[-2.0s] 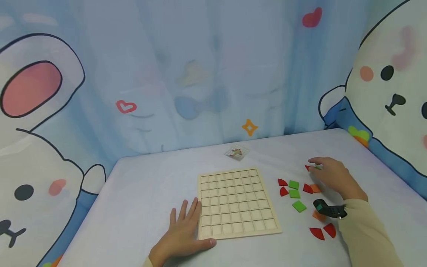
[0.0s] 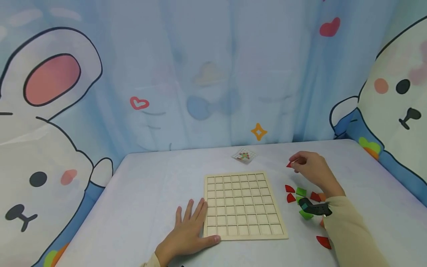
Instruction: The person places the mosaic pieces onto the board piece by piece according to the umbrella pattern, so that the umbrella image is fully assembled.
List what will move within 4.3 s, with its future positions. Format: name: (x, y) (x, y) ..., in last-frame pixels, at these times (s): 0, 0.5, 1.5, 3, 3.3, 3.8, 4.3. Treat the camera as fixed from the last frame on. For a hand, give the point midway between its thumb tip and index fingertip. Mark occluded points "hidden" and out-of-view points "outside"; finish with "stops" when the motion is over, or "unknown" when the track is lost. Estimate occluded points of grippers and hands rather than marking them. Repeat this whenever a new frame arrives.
small red triangle tile: (290, 165) (253, 167) (236, 184) stops
red quarter-circle tile: (290, 188) (290, 188) (290, 188) (290, 188) (290, 188) (284, 184) (265, 173)
right hand: (300, 162) (264, 163) (247, 180) (282, 164) (297, 181) (295, 185) (276, 169)

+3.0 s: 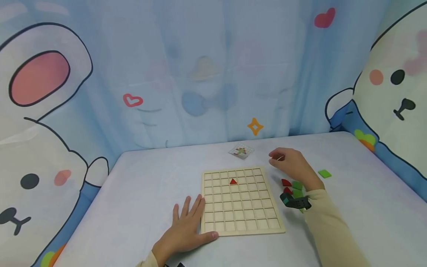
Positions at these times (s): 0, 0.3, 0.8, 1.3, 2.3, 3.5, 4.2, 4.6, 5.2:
red quarter-circle tile: (286, 182) (286, 182) (281, 179) (261, 169) (227, 184) (225, 190) stops
right hand: (278, 159) (293, 175) (292, 179) (272, 164) (238, 180) (236, 186) (239, 183) (254, 168) (245, 179)

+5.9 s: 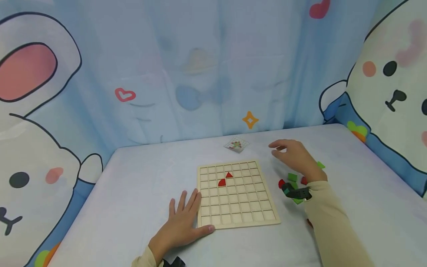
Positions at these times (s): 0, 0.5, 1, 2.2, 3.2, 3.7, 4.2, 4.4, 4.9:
green square tile: (320, 165) hidden hidden (257, 165) (234, 177) (230, 180) stops
right hand: (280, 150) (317, 157) unknown

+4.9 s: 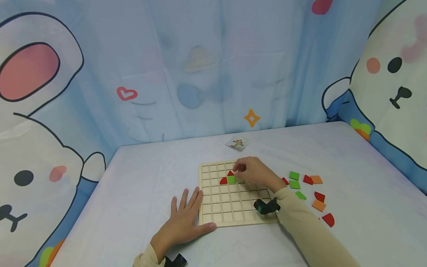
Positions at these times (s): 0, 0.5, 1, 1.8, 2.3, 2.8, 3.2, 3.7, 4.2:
red quarter-circle tile: (285, 181) (285, 181) (285, 181) (285, 181) (284, 181) (282, 178) (278, 173) (269, 173) (257, 174)
right hand: (246, 172) (258, 164) (264, 160) (283, 176) (292, 182) (289, 180) (286, 172) (278, 171) (266, 171)

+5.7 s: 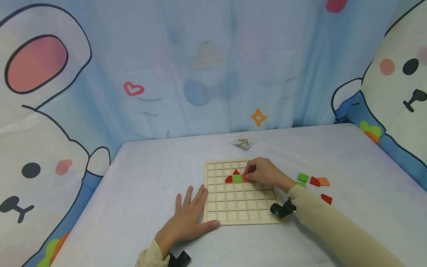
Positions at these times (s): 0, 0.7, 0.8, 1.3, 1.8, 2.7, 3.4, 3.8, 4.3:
red quarter-circle tile: (314, 181) (314, 181) (314, 181) (314, 181) (314, 181) (310, 162) (277, 162) (262, 164) (250, 169)
right hand: (256, 175) (258, 175) (262, 173) (288, 166) (311, 170) (316, 168) (286, 162) (272, 161) (262, 166)

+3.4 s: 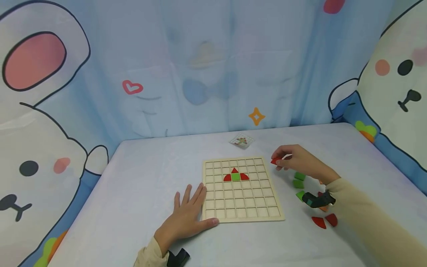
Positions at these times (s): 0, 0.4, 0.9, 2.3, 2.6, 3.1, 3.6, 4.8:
red quarter-circle tile: (275, 161) (260, 162) (249, 167) (221, 182) (220, 183) stops
right hand: (283, 160) (270, 160) (260, 164) (234, 177) (232, 179) (232, 181) (232, 182) (256, 175)

